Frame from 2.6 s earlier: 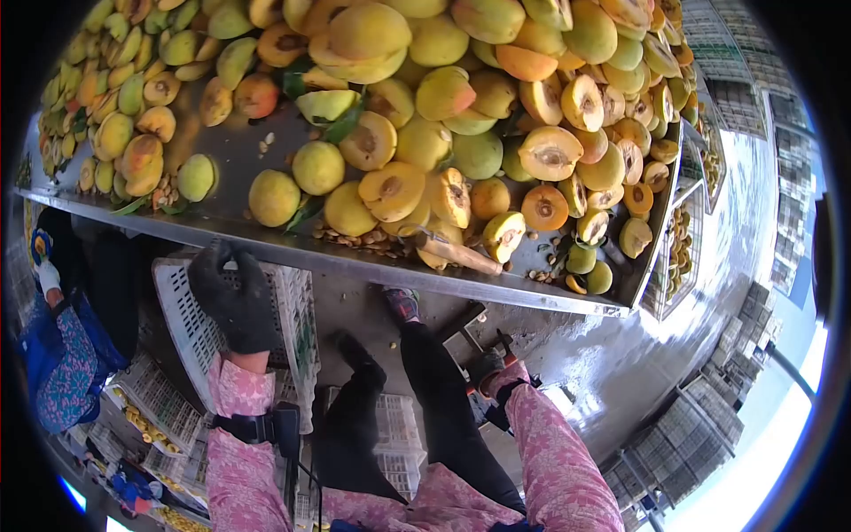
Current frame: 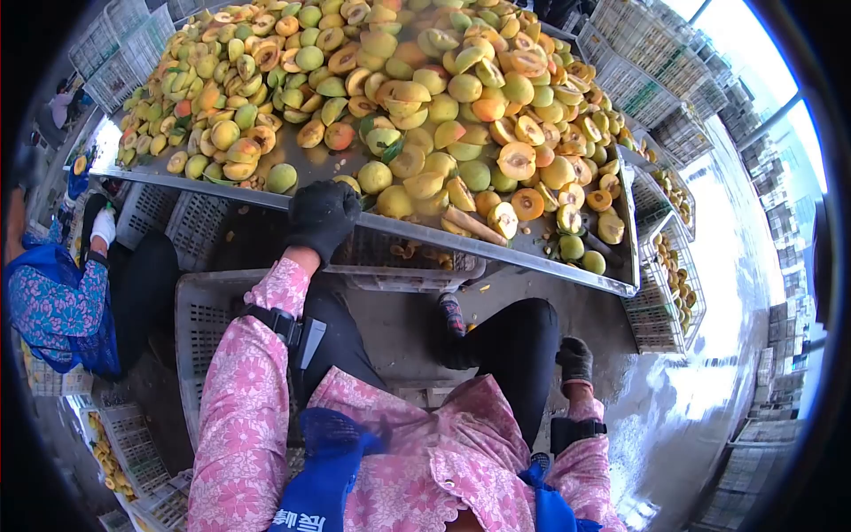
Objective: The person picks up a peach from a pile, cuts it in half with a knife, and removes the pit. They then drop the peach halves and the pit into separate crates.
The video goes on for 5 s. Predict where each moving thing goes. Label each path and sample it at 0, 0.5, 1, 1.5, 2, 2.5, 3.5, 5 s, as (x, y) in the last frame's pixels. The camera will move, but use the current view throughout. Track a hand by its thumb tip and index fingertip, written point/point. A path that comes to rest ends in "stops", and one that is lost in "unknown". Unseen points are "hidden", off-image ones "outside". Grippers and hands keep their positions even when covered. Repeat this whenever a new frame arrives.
shallow plastic crate of peach pits: (403, 261) (396, 258) (407, 275) (417, 284) (407, 285) (401, 278) (406, 280) (403, 313)
deep white plastic crate: (246, 356) (246, 356) (246, 356) (246, 356) (246, 356) (227, 371) (219, 380) (233, 360)
left hand: (354, 201)/(347, 202) (356, 198)/(347, 201) (355, 193)/(347, 195) (356, 199)/(347, 201) (360, 201)/(352, 198) (276, 365)/(251, 344) (273, 442)/(264, 423) (276, 420)/(267, 414)
right hand: (558, 347)/(557, 341) (428, 285)/(426, 264) (419, 310)/(416, 305) (436, 324)/(432, 322) (435, 329)/(432, 326) (434, 332)/(430, 326) (437, 333)/(434, 328) (405, 388)/(404, 385)

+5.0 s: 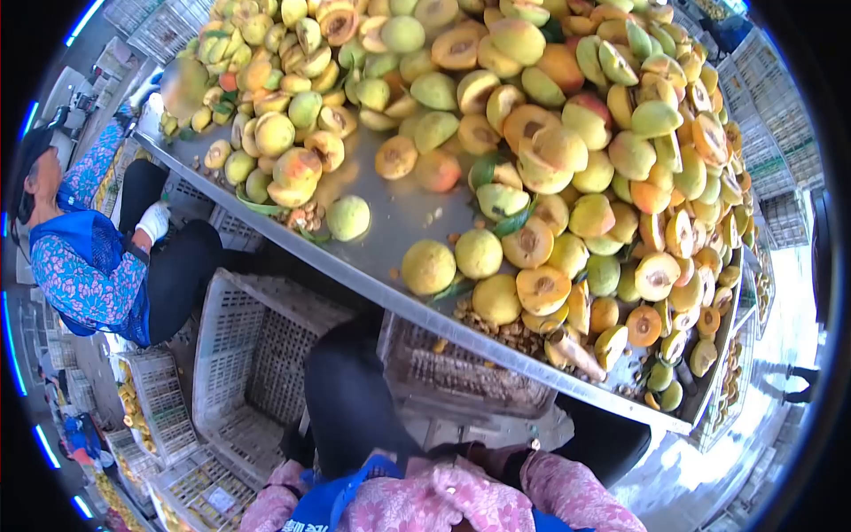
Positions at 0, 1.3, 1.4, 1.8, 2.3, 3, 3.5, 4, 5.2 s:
wooden-handled pitting knife: (577, 355) (578, 347) (594, 344) (591, 429) (513, 415) (493, 419) (483, 410) (475, 398) (475, 404)
shallow plastic crate of peach pits: (465, 372) (482, 378) stops
pale yellow peach half: (428, 266) (444, 261) (444, 299) (482, 400) (485, 417) (472, 400) (470, 393) (465, 391) (473, 366)
left hand: (308, 437)/(300, 428) (472, 281)/(458, 233) (438, 286)/(471, 257) (466, 366)/(528, 371) (511, 433)/(528, 401) (491, 405)/(501, 389) (472, 382)/(492, 382) (475, 384)/(488, 387) (464, 354)/(474, 344)
right hand: (444, 453)/(443, 446) (591, 365)/(597, 353) (610, 363)/(614, 355) (582, 465)/(580, 431) (495, 438)/(506, 420) (481, 445)/(494, 434) (468, 431)/(484, 392) (466, 424)/(467, 389) (473, 444)/(462, 423)

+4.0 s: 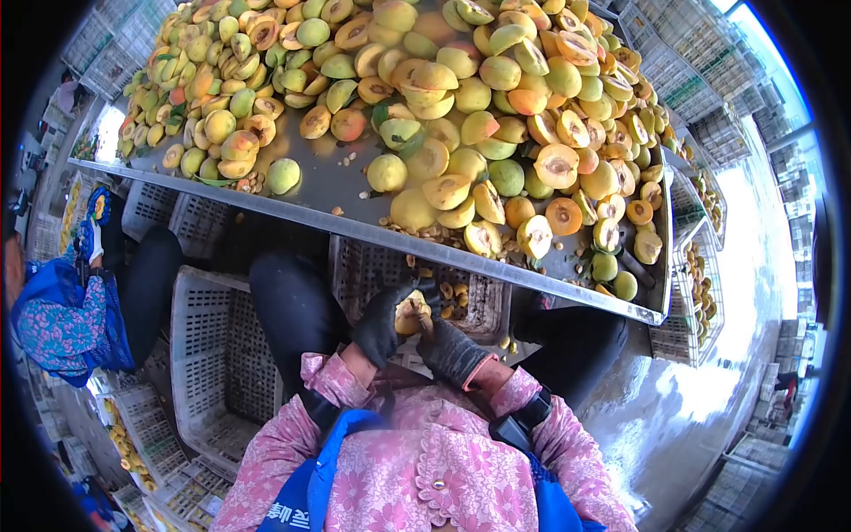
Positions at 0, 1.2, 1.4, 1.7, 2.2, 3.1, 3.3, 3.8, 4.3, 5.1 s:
wooden-handled pitting knife: (424, 321) (416, 325) (451, 317) (443, 327) (447, 328) (449, 282) (441, 302) (437, 298) (423, 314) (424, 327)
pale yellow peach half: (411, 313) (415, 296) (403, 299) (215, 319) (247, 326) hidden hidden hidden hidden hidden
yellow-green peach half: (387, 173) (387, 173) (387, 173) (387, 173) (393, 206) (412, 297) (407, 293) (413, 295) (410, 302) (420, 305)
left hand: (414, 296)/(429, 300) (402, 279)/(410, 270) (401, 265)/(406, 263) (205, 289)/(209, 280) (415, 173)/(395, 148) (429, 299)/(437, 259) (431, 286)/(429, 250) (414, 285)/(423, 259) (415, 298)/(420, 277) (423, 299)/(435, 291)
right hand: (421, 346)/(412, 310) (427, 354)/(414, 342) (449, 349)/(447, 339) (450, 351)/(449, 349) (452, 345)/(451, 340) (438, 315)/(445, 295) (433, 336)/(434, 322) (428, 331)/(428, 311) (412, 342)/(404, 307) (421, 347)/(411, 348)

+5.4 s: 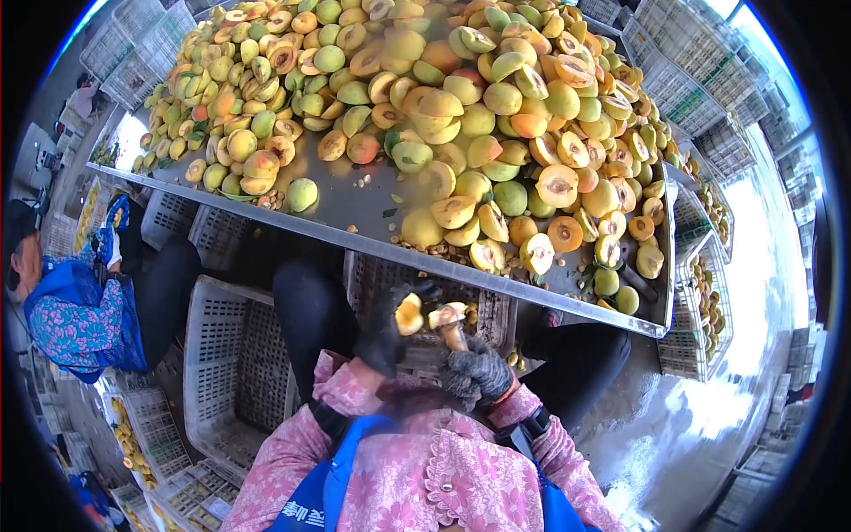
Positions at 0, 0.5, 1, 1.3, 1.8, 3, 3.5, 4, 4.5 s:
wooden-handled pitting knife: (453, 338) (451, 345) (497, 323) (514, 281) (477, 280) (454, 333) (445, 342) stops
yellow-green peach half: (408, 314) (322, 327) (251, 335) stops
orange-fleshed peach half: (452, 211) (452, 211) (452, 206) (482, 287) (453, 316) (442, 312) (439, 316) stops
left hand: (418, 307)/(423, 291) (294, 255)/(291, 243) (470, 215)/(456, 177) (496, 301)/(497, 241) (476, 329)/(488, 289) (423, 285)/(453, 279) (440, 318)/(438, 297) (442, 307)/(445, 295) (445, 302)/(456, 301)
right hand: (451, 355)/(442, 356) (456, 355)/(448, 345) (488, 349)/(486, 344) (498, 295)/(489, 268) (467, 313)/(481, 287) (439, 357)/(445, 313) (435, 366)/(424, 364) (432, 362)/(438, 348) (430, 372)/(420, 355)

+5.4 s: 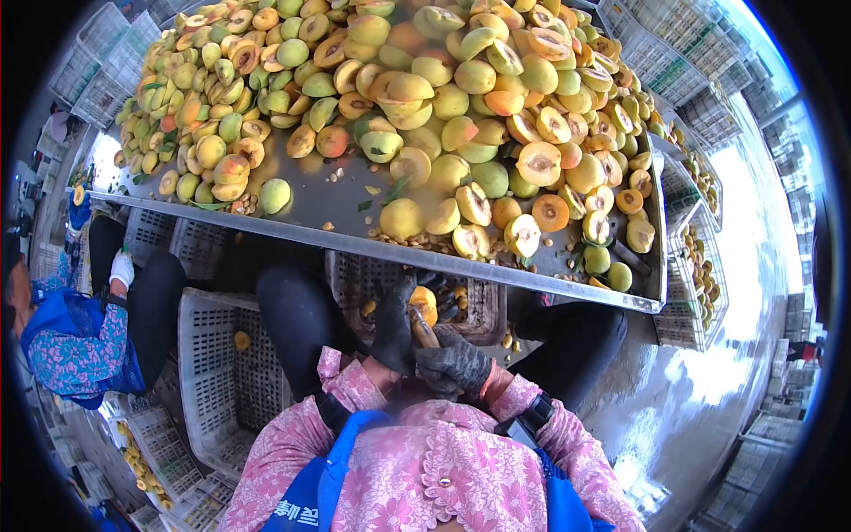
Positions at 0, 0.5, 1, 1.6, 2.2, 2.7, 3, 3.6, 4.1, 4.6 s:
wooden-handled pitting knife: (424, 331) (454, 338) (451, 339) (461, 323) (472, 320) (458, 322) (451, 328) (438, 316) (429, 334) (421, 333)
orange-fleshed peach half: (422, 306) (360, 304) hidden hidden hidden (269, 341) stops
golden yellow peach half: (402, 219) (402, 219) (402, 219) (416, 218) (439, 225) (413, 296) (414, 299) (421, 301) (419, 313) (419, 299)
left hand: (406, 289)/(422, 285) (360, 291)/(369, 278) (262, 251)/(252, 235) (401, 207)/(400, 191) (445, 236)/(444, 213) (420, 297)/(430, 262) (399, 281)/(426, 257) (405, 279)/(431, 267) (425, 318)/(430, 281) (412, 295)/(410, 278)
right hand: (417, 350)/(413, 348) (450, 366)/(444, 361) (458, 351)/(441, 336) (454, 343)/(459, 321) (465, 340)/(470, 326) (450, 362)/(455, 346) (445, 357)/(447, 336) (428, 332)/(419, 299) (432, 363)/(419, 320) (418, 361)/(408, 358)

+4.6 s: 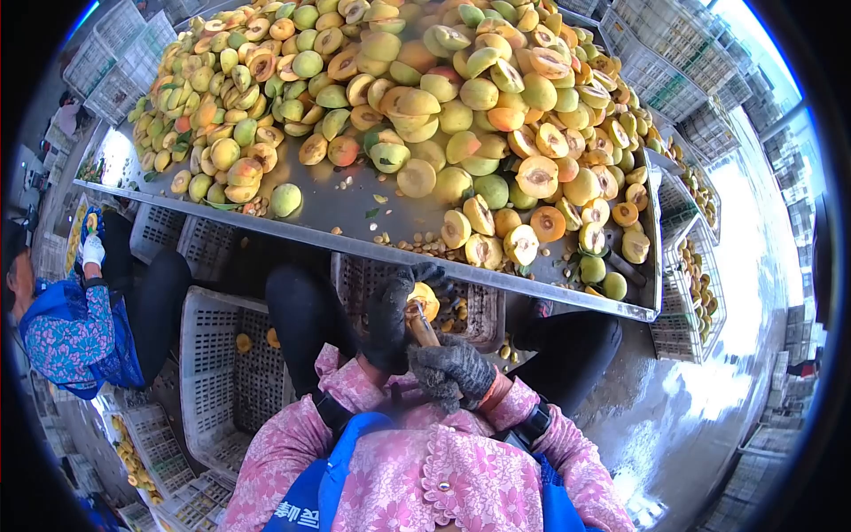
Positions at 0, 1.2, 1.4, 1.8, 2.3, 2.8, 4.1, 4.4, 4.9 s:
wooden-handled pitting knife: (423, 331) (447, 322) (449, 344) (459, 341) (480, 324) (482, 276) (456, 288) (451, 312) (442, 312)
golden yellow peach half: (422, 302) (322, 308) (242, 334) hidden hidden hidden hidden hidden hidden
small yellow peach half: (455, 229) (455, 229) (455, 229) (455, 229) (439, 231) (447, 284) (443, 293) (423, 293) (426, 294)
left hand: (415, 298)/(414, 282) (306, 286)/(325, 272) (238, 309)/(236, 294) (455, 229)/(474, 210) (435, 232)/(435, 210) (443, 292)/(451, 264) (444, 300)/(443, 275) (440, 285)/(435, 252) (422, 273)/(436, 251)
right hand: (419, 358)/(410, 356) (435, 341)/(433, 334) (441, 343)/(438, 330) (460, 355)/(454, 342) (471, 342)/(475, 332) (453, 300)/(459, 283) (434, 312)/(446, 300) (437, 343)/(447, 326) (436, 338)/(432, 321)

